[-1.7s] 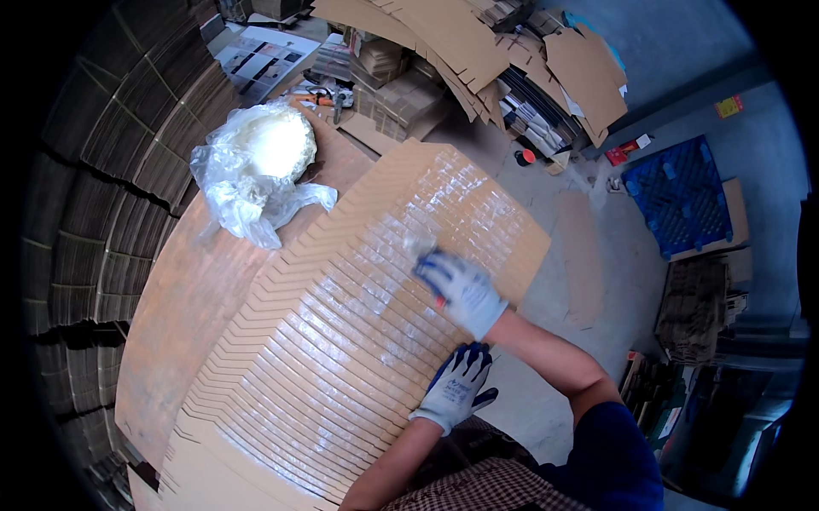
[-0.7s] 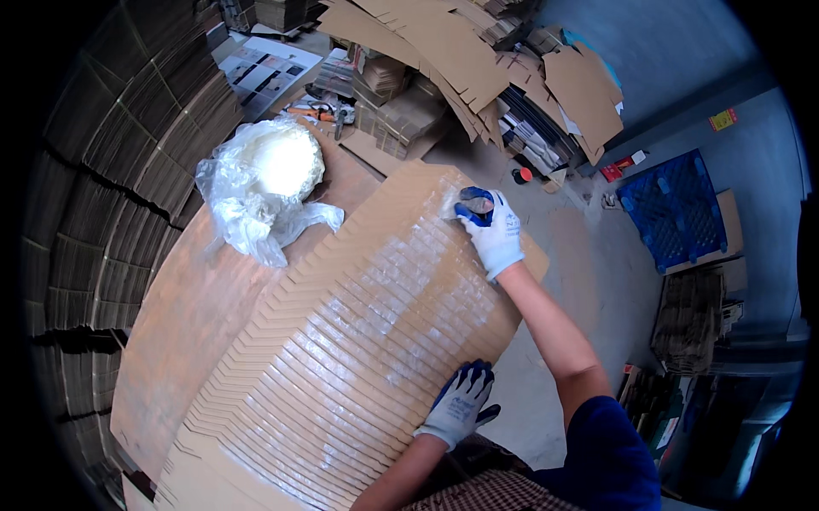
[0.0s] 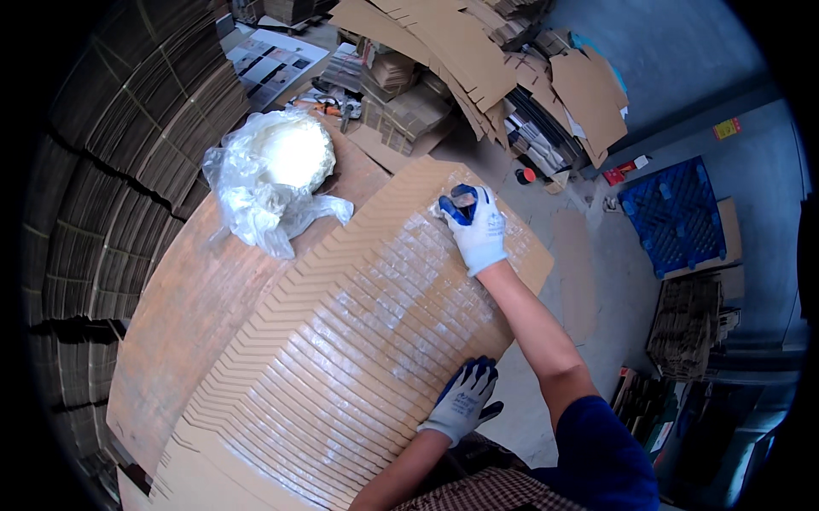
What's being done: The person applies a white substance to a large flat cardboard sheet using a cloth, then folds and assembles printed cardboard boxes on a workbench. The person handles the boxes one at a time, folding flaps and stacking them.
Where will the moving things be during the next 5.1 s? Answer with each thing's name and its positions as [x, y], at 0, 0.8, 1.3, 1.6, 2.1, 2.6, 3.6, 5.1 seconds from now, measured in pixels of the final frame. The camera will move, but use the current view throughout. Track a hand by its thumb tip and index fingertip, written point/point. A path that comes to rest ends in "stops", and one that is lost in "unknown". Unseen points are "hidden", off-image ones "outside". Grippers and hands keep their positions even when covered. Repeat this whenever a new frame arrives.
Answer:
glue brush: [450, 204] [492, 216] [505, 205] [466, 199] [513, 175] [527, 253] [445, 384] [359, 140]
left hand: [501, 403]/[491, 370] [498, 404]/[490, 368] [498, 405]/[492, 369] [496, 406]/[490, 371] [498, 405]/[492, 372] [493, 404]/[488, 369] [477, 474]/[467, 451] [273, 506]/[262, 492]
right hand: [442, 205]/[457, 197] [486, 225]/[498, 206] [506, 220]/[502, 199] [475, 222]/[466, 199] [509, 183]/[513, 170] [517, 259]/[530, 244] [445, 386]/[454, 367] [364, 135]/[370, 126]

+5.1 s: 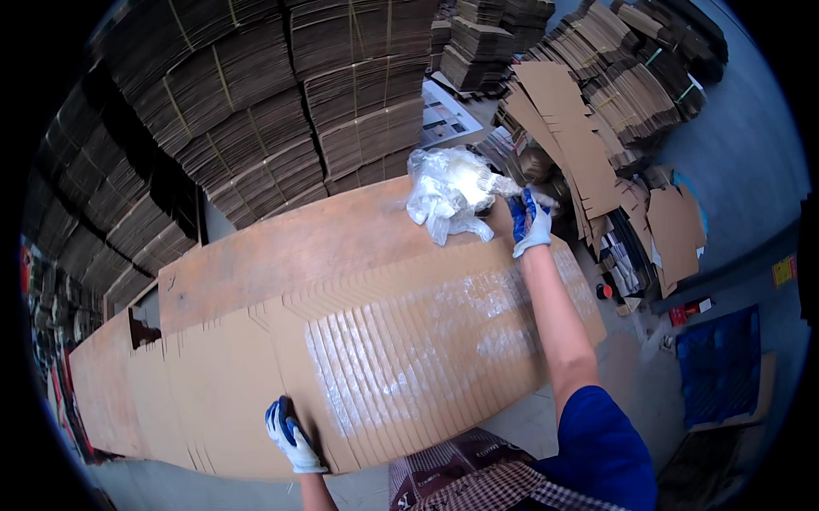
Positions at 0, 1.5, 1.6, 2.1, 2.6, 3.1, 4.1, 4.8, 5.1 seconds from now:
red printed cardboard box blank: [218, 390] [218, 390] [218, 390] [218, 390] [218, 390] [214, 378] [136, 415] [148, 419] [154, 417]
left hand: [291, 417]/[287, 403] [284, 484]/[280, 467] [290, 498]/[286, 483] outside outside [160, 466]/[168, 467] [119, 422]/[130, 419] [135, 430]/[124, 417] [135, 430]/[126, 418]
right hand: [524, 191]/[529, 187] [290, 411]/[286, 392] [256, 425]/[251, 406] [190, 460]/[167, 422] [198, 447]/[176, 414] [202, 443]/[183, 420] [136, 462]/[139, 457] [172, 465]/[182, 478] [153, 445]/[144, 425]

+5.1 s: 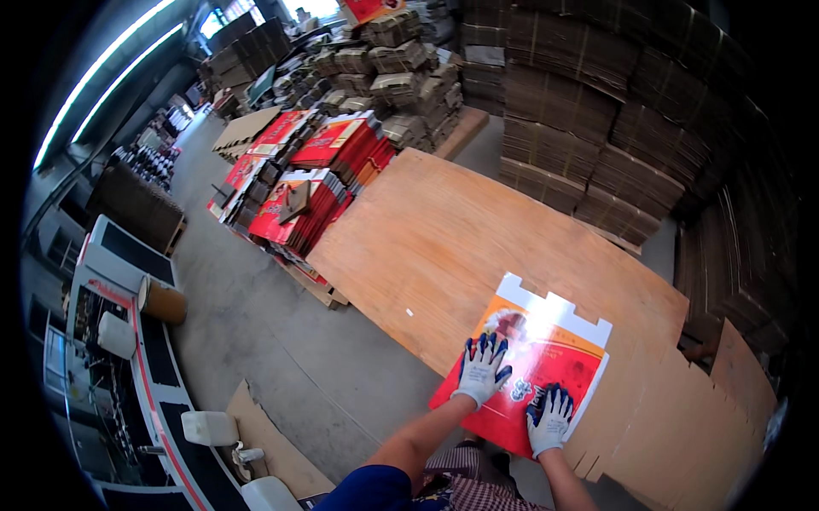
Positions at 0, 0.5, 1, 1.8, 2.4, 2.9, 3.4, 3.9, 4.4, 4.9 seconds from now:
left hand: [509, 372]/[503, 343] [514, 358]/[503, 330] [518, 366]/[518, 334] [572, 389]/[573, 372] [572, 390]/[578, 373] [573, 390]/[581, 371] [589, 354]/[600, 334] [608, 338]/[619, 323] [609, 334]/[613, 324] [609, 333]/[611, 325]
right hand: [528, 414]/[551, 389] [531, 392]/[557, 366] [566, 426]/[586, 405] [602, 471]/[595, 463] [590, 387]/[603, 370] [591, 377]/[601, 361] [607, 360]/[611, 348] stops

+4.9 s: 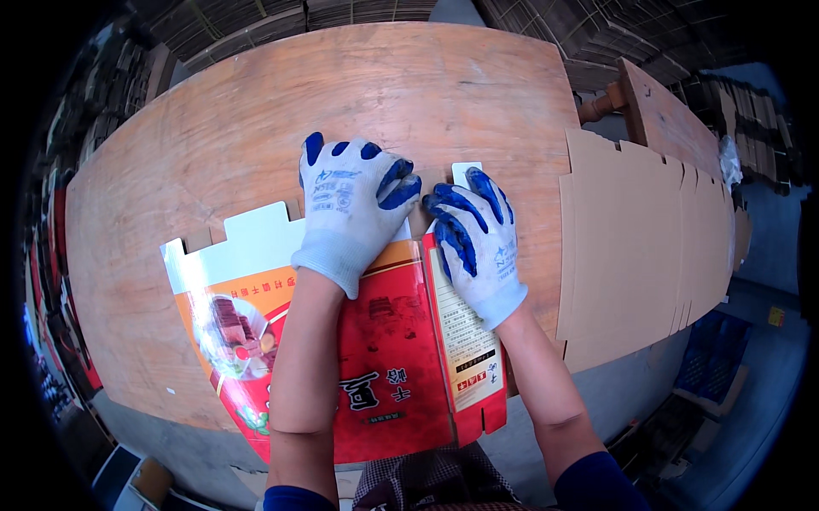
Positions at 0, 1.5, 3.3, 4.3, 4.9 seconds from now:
red printed cardboard box blank: [348, 330] [347, 335] [354, 346] [246, 369] hidden
red printed cardboard box blank: [627, 245] [627, 245] [642, 252] [392, 324] [365, 345]
left hand: [401, 188]/[398, 169] [413, 194]/[411, 148] [436, 337]/[424, 288] [307, 356]/[284, 334] [388, 353]/[361, 306]
right hand: [442, 233]/[434, 207] [422, 247]/[430, 195] [579, 363]/[595, 329] [509, 393]/[486, 373] [408, 434]/[400, 428]

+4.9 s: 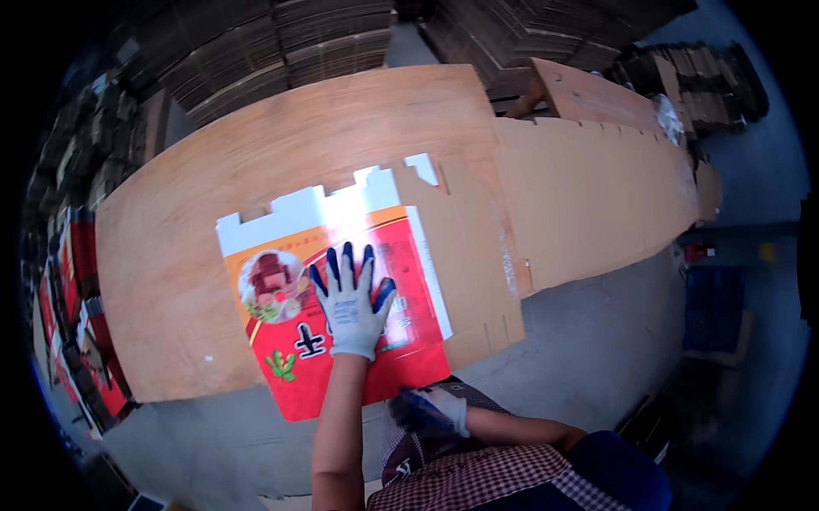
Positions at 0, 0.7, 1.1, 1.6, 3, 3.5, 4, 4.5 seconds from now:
red printed cardboard box blank: [582, 202] [582, 202] [582, 202] [582, 202] [565, 194] [370, 274] stops
left hand: [377, 294]/[353, 257] [391, 294]/[373, 259] [393, 294]/[375, 262] [395, 296]/[377, 264] [385, 291]/[366, 258] [294, 302]/[286, 263] [359, 293]/[337, 256] [397, 280]/[379, 245]
right hand: [409, 386]/[402, 386] [482, 271]/[474, 249] [407, 218]/[399, 193] [399, 225]/[397, 200] [581, 322]/[592, 287] [494, 347]/[487, 329] [446, 370]/[448, 344] [538, 268]/[522, 266]

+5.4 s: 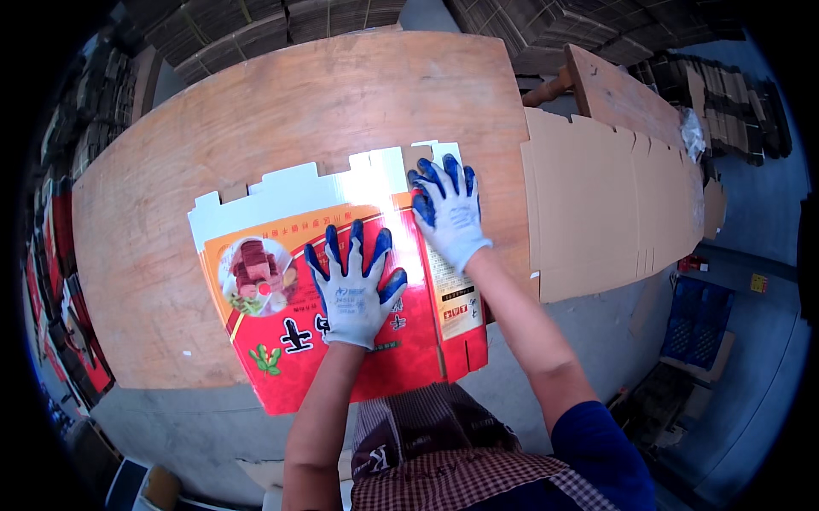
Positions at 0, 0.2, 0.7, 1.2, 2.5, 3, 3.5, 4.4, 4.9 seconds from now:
red printed cardboard box blank: [343, 281] [343, 283] [346, 282] [355, 271] [237, 282] hidden hidden hidden hidden
red printed cardboard box blank: [598, 204] [598, 204] [598, 204] [598, 204] [441, 280] [364, 276] [363, 267] [351, 271] [350, 269]
left hand: [401, 283]/[381, 250] [400, 282]/[381, 246] [290, 292]/[242, 280] [297, 304]/[273, 282] [290, 300]/[289, 271] [311, 279]/[291, 242] [403, 278]/[388, 232] [406, 286]/[390, 248] [406, 283]/[387, 242]
right hand: [414, 205]/[415, 175] [424, 210]/[432, 181] [440, 320]/[465, 288] [450, 309]/[472, 273] [578, 413]/[579, 385] [442, 356]/[439, 342] [550, 294]/[545, 283] [432, 189]/[424, 162] [428, 191]/[429, 163]

